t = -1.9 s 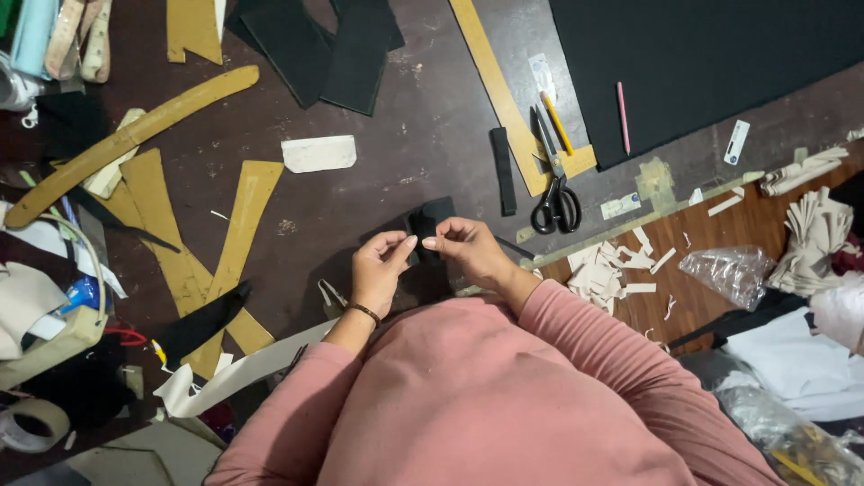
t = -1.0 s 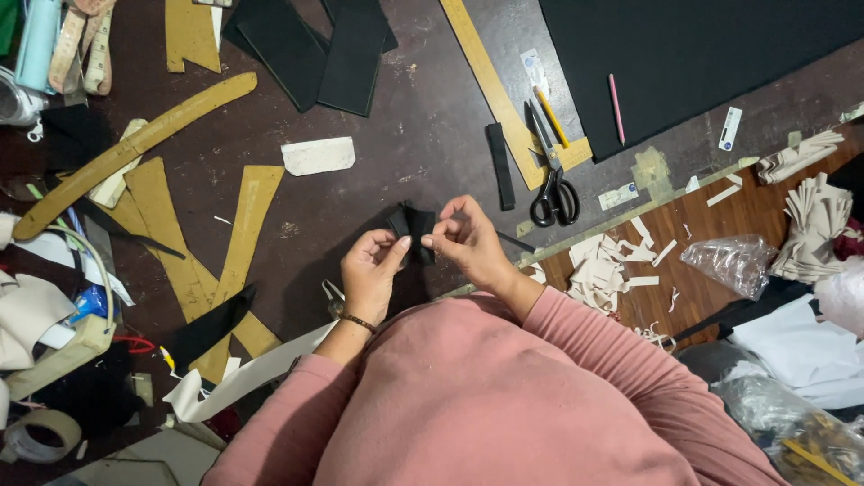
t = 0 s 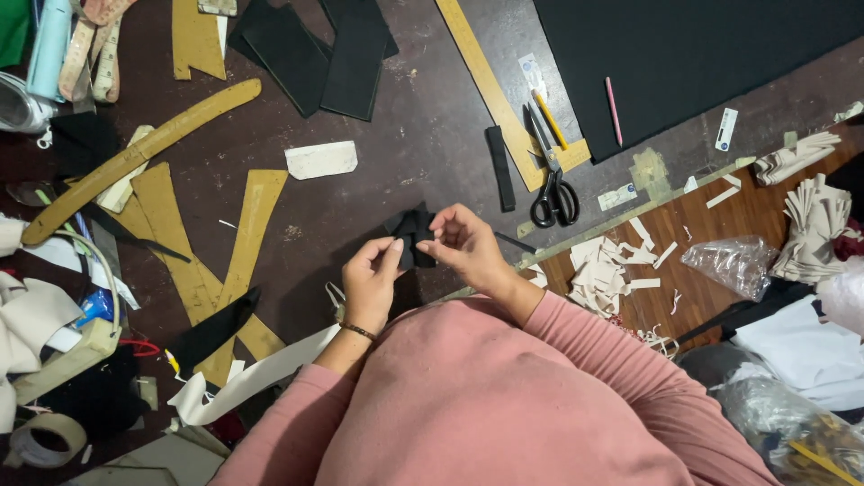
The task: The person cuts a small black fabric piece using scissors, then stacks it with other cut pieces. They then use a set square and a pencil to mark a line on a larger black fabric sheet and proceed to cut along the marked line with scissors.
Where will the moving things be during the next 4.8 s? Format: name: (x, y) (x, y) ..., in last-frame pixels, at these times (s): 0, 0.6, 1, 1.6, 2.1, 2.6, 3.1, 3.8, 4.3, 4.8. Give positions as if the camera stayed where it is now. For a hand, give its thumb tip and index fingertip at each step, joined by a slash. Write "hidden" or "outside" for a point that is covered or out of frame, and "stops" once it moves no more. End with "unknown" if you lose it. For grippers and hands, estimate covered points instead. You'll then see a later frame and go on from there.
stack of black fabric rectangles: (413, 235) (421, 220) (442, 160) (435, 170) stops
stack of black fabric rectangles: (354, 70) (354, 70) (354, 70) (354, 70) (358, 77) (357, 110) (410, 184) (429, 235) (429, 237) (420, 234)
left hand: (399, 244)/(399, 240) (407, 239)/(404, 232) (363, 223)/(356, 206) (350, 123)/(322, 117) (344, 106)/(318, 102) (375, 126)/(345, 60) (392, 197)/(385, 196) (426, 235)/(418, 229) (431, 242)/(427, 234) (410, 229)/(406, 221)
right hand: (422, 245)/(432, 228) (434, 225)/(444, 199) (409, 202)/(407, 178) (372, 63)/(380, 55) (362, 44)/(365, 16) (374, 101)/(353, 86) (423, 186)/(418, 173) (431, 247)/(431, 231) (436, 250)/(441, 234) (432, 235)/(435, 226)

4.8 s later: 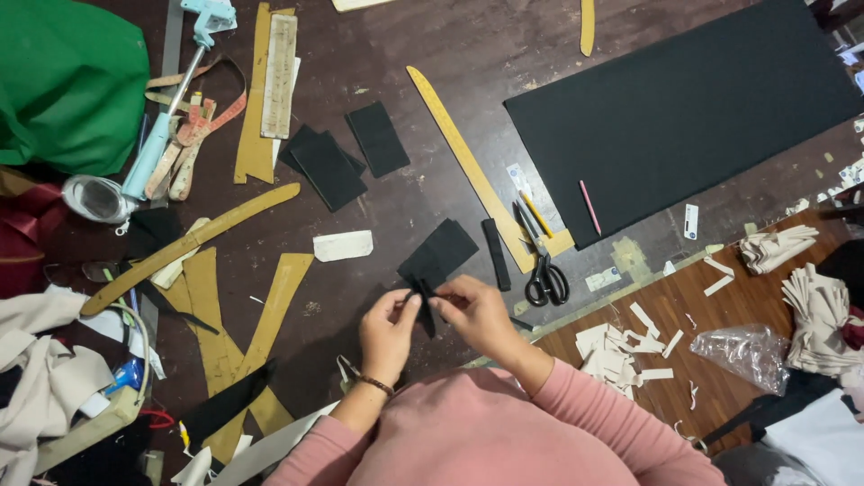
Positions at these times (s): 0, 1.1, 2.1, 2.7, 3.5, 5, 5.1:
left hand: (415, 297)/(412, 291) (424, 308)/(417, 303) (423, 309)/(419, 311) (421, 309)/(419, 315) (420, 308)/(415, 313) (408, 299)/(417, 299) (409, 300)/(420, 300)
right hand: (434, 301)/(437, 294) (425, 325)/(430, 300) (439, 311)/(456, 289) (427, 324)/(432, 309) (430, 312)/(433, 307) (413, 324)/(428, 302) (420, 319)/(430, 300)

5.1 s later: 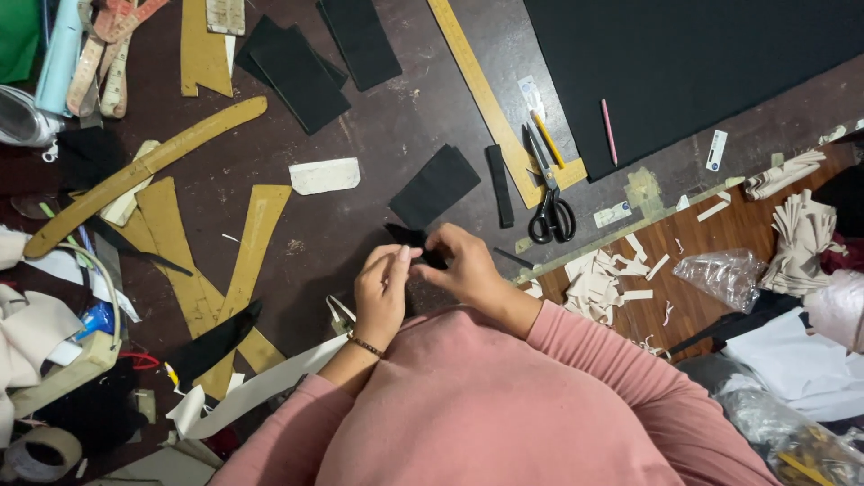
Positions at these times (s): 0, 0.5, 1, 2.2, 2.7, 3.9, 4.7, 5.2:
stack of black fabric rectangles: (419, 247) (459, 165) hidden hidden hidden hidden hidden hidden
stack of black fabric rectangles: (359, 42) (359, 42) (356, 25) (393, 244) (404, 246) (399, 239) (414, 224) (406, 194)
left hand: (406, 252)/(419, 250) (395, 238)/(393, 232) (355, 211)/(361, 206) (391, 253)/(382, 252) (402, 257)/(388, 255) (394, 261)/(392, 258) (368, 254)/(369, 255) (350, 247)/(349, 246)
right hand: (418, 268)/(429, 246) (438, 199)/(436, 189) (382, 77)/(382, 78) (408, 245)/(412, 242) (416, 249)/(433, 209) (398, 260)/(405, 244) (426, 219)/(429, 214) (395, 217)/(397, 204)

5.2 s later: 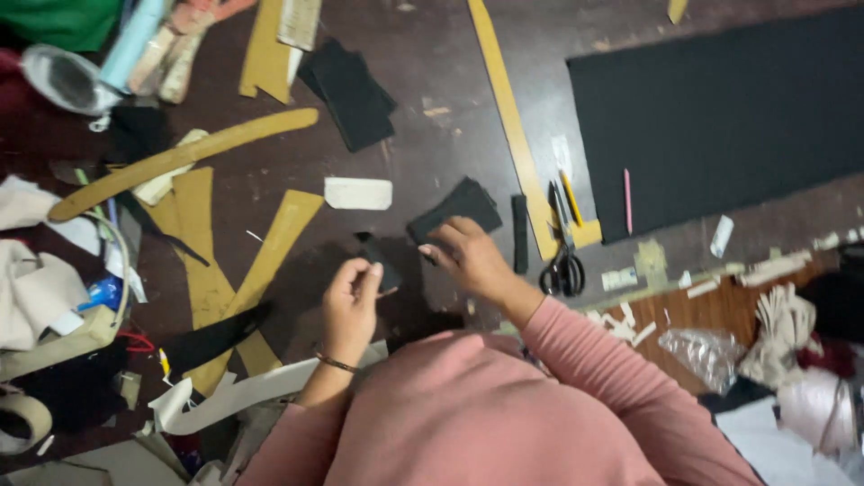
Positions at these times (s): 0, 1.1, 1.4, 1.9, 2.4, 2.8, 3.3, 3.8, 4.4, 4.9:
stack of black fabric rectangles: (354, 101) (360, 98) (345, 77) (413, 233) (438, 286) (439, 284) (433, 287) (437, 285) (441, 269) (454, 217)
left hand: (375, 269)/(373, 268) (347, 83)/(333, 66) (359, 98)/(342, 85) (413, 252)/(403, 252) (424, 294)/(415, 290) (421, 298)/(414, 296) (426, 297)/(413, 299) (431, 292)/(418, 294) (441, 302)/(442, 280) (350, 160)/(355, 150)
right hand: (424, 248)/(428, 236) (469, 119)/(476, 118) (474, 121)/(513, 74) (408, 247)/(422, 229) (444, 288)/(449, 283) (440, 297)/(450, 288) (450, 280)/(444, 276) (445, 277)/(448, 276) (444, 283)/(453, 265) (440, 248)/(446, 207)

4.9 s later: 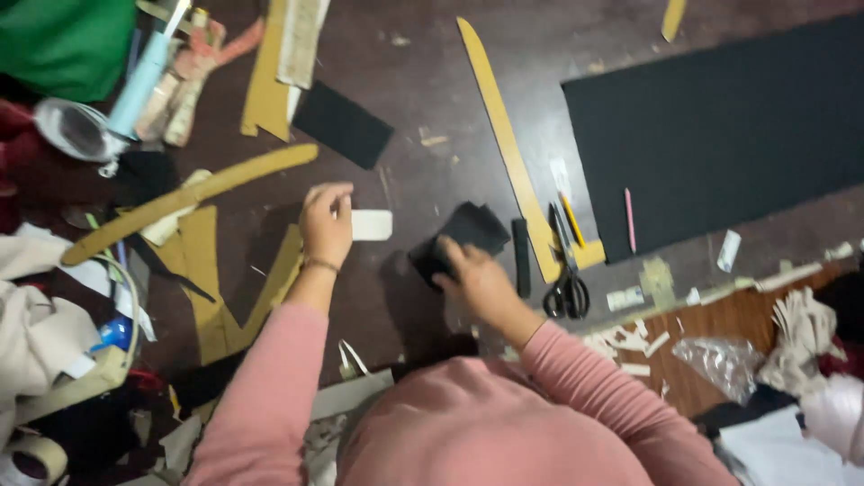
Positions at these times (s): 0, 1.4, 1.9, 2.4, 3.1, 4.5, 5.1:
stack of black fabric rectangles: (460, 240) (446, 224) (446, 224) (446, 224) (446, 224) (429, 165) (393, 39)
stack of black fabric rectangles: (343, 126) (422, 313) (431, 334) (426, 322) (429, 322) (423, 173) hidden
single black fabric rectangle: hidden hidden hidden hidden hidden (335, 330) (295, 113)
left hand: (346, 197)/(350, 187) (427, 321)/(404, 301) (440, 342)/(425, 328) (404, 323)/(399, 321) (415, 333)/(416, 334) (318, 323)/(322, 323) (258, 99)/(261, 105)
right hand: (438, 281)/(442, 241) (424, 308)/(425, 301) (435, 331)/(440, 320) (448, 317)/(457, 297) (424, 344)/(432, 320) (427, 209)/(410, 193) (418, 97)/(418, 88)

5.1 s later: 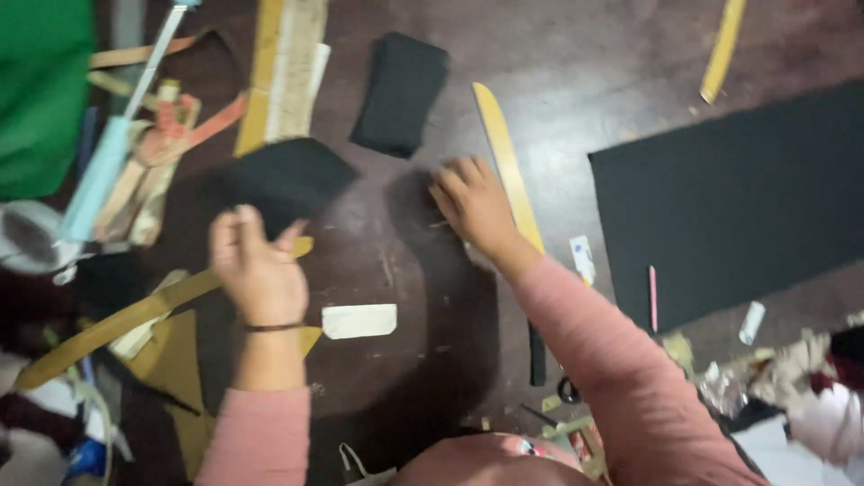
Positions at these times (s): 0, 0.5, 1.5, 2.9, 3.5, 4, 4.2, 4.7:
black-handled scissors: (566, 385) (566, 385) (544, 381) (454, 355) stops
yellow pen: (596, 310) (598, 309) (531, 303) (656, 288) (705, 287) (694, 293) stops
pink pencil: (652, 298) (652, 298) (652, 298) (652, 290) (545, 301) stops
small white pattern template: (359, 321) (359, 321) (359, 321) (358, 318) (677, 307) (673, 314) stops
narrow black fabric strip: (537, 354) (537, 354) (358, 401) hidden (362, 436) stops
single black fabric rectangle: (286, 182) (259, 151) (259, 151) (259, 151) (259, 151) hidden hidden hidden
left hand: (244, 213)/(247, 220) (503, 353)/(517, 354) (374, 425)/(380, 410) (346, 320)/(337, 313) (627, 326)/(630, 316) (639, 331)/(624, 328) stops
right hand: (432, 188)/(432, 179) (595, 335)/(612, 332) (525, 318)/(543, 310) (642, 307)/(660, 302) (690, 308)/(694, 302) (693, 317)/(690, 305) (696, 316)/(693, 309) (697, 308)/(694, 308)

